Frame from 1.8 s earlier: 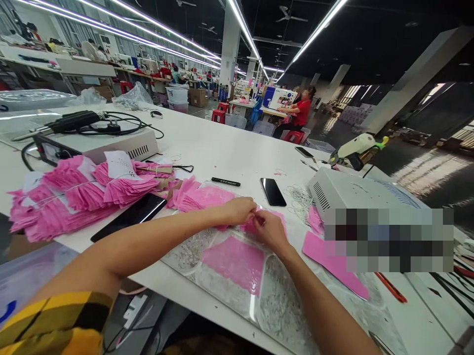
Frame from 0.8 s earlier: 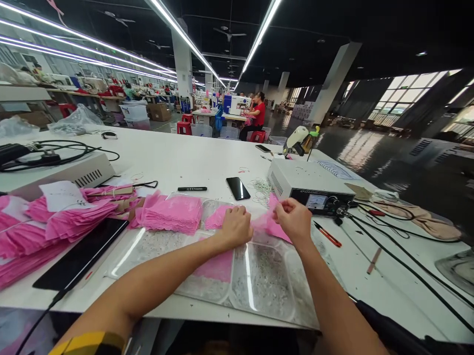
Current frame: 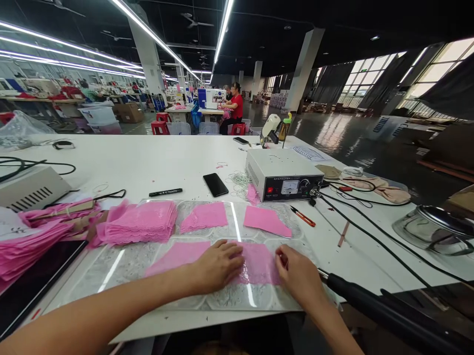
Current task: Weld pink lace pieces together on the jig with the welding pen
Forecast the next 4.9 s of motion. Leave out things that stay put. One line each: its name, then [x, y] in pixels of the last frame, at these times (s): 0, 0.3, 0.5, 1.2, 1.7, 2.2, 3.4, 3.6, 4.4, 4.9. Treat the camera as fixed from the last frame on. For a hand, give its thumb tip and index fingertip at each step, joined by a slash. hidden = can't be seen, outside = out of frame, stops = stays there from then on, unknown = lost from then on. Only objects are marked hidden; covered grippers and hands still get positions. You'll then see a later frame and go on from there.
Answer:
pink fabric panel: [265, 221] [264, 219] [264, 219] [263, 219] [256, 257] [254, 263] stops
left hand: [241, 268]/[244, 263] [248, 220]/[249, 221] [253, 222]/[251, 218] [252, 220]/[249, 222] [241, 261]/[236, 266] [237, 270]/[234, 275] [238, 273]/[238, 278] [237, 273]/[237, 279] [236, 269]/[236, 278] [235, 268]/[233, 280]
right hand: [278, 254]/[276, 257] [279, 228]/[276, 228] [280, 229]/[277, 229] [269, 233]/[268, 228] [274, 270]/[267, 273] [267, 282]/[261, 282] [259, 280]/[256, 282] [260, 280]/[257, 283] [263, 272]/[261, 267] [268, 252]/[264, 251]

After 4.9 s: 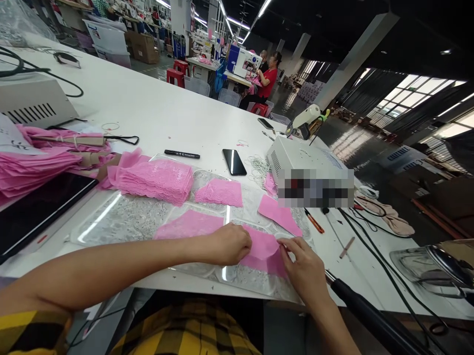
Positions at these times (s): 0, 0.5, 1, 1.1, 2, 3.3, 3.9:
black welding pen: [378, 325] [378, 325] [378, 325] [378, 325] [378, 325] [378, 325] [404, 331]
pink fabric panel: [259, 243] [200, 230] [209, 238] [209, 237] [200, 236] [206, 234] [206, 234]
left hand: [248, 250]/[244, 260] [215, 207]/[210, 223] [196, 227]/[207, 220] [190, 227]/[203, 219] [174, 245]/[185, 244] [203, 229]/[214, 236] [264, 261]/[286, 267]
right hand: [285, 245]/[278, 242] [202, 228]/[192, 229] [233, 230]/[233, 236] [233, 226]/[231, 232] [226, 245]/[222, 249] [291, 283]/[288, 285] [382, 306]/[396, 298]

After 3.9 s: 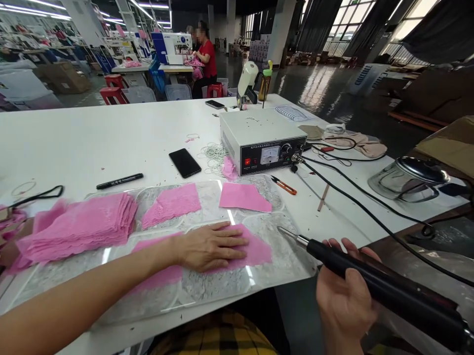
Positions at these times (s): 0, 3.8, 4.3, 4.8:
black welding pen: [374, 283] [199, 297] [177, 308] [151, 323]
left hand: [230, 265]/[252, 261] [218, 259]/[229, 253] [221, 261]/[232, 248] [161, 279]/[177, 274]
right hand: [350, 263]/[362, 247] [249, 266]/[244, 260] unknown

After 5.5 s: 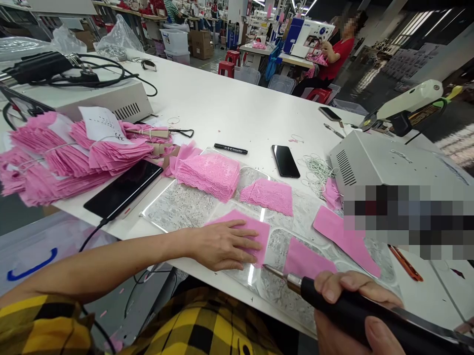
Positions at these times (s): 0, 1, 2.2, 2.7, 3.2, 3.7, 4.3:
black welding pen: [367, 319] hidden [245, 247] [258, 238] [287, 231] [293, 222] [285, 225]
left hand: [242, 269]/[255, 265] [192, 229]/[212, 232] [193, 231]/[207, 238] [190, 228]/[202, 237] [190, 231]/[206, 235] [192, 236]/[209, 238] [191, 237]/[210, 238]

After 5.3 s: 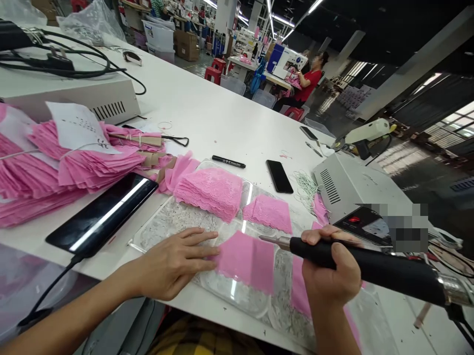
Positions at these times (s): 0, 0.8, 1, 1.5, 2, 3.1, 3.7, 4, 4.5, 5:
black welding pen: [363, 265] [345, 260] [365, 269] [379, 275] [382, 276] [404, 310] [417, 318] [456, 326] outside outside
left hand: [195, 267]/[222, 268] [194, 266]/[220, 268] [194, 265]/[220, 268] [194, 266]/[223, 265] [192, 265]/[221, 264] [194, 266]/[222, 264] [195, 264]/[224, 260] [255, 289]/[281, 291] [314, 302]/[317, 287] [310, 306]/[316, 292]
right hand: [331, 244]/[332, 241] [319, 241]/[321, 239] [334, 248]/[335, 245] [347, 254]/[348, 251] [349, 255]/[351, 254] [373, 288]/[368, 278] [386, 296]/[382, 287] [419, 302]/[417, 293] [463, 324]/[465, 317] [464, 330]/[463, 321]

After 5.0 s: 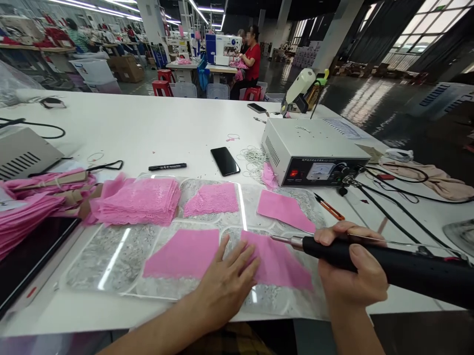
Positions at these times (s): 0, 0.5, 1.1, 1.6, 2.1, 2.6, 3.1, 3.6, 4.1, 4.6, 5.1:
black welding pen: [378, 262] [315, 242] [311, 238] [315, 248] [318, 258] [333, 252] [335, 245] [365, 255] [388, 261] [411, 273] [422, 287]
left hand: [252, 277]/[259, 261] [257, 285]/[258, 264] [255, 288]/[256, 268] [233, 304]/[243, 289] [233, 305]/[244, 290] [238, 297]/[245, 277] [240, 293]/[248, 275] [238, 292]/[250, 276] stops
right hand: [349, 246]/[350, 238] [288, 227]/[291, 220] [286, 226]/[291, 222] [294, 239]/[293, 232] [297, 248]/[295, 240] [313, 243]/[313, 235] [305, 232]/[309, 229] [334, 239]/[336, 235] [353, 243]/[355, 237] [367, 248]/[367, 242] [380, 265]/[379, 257]

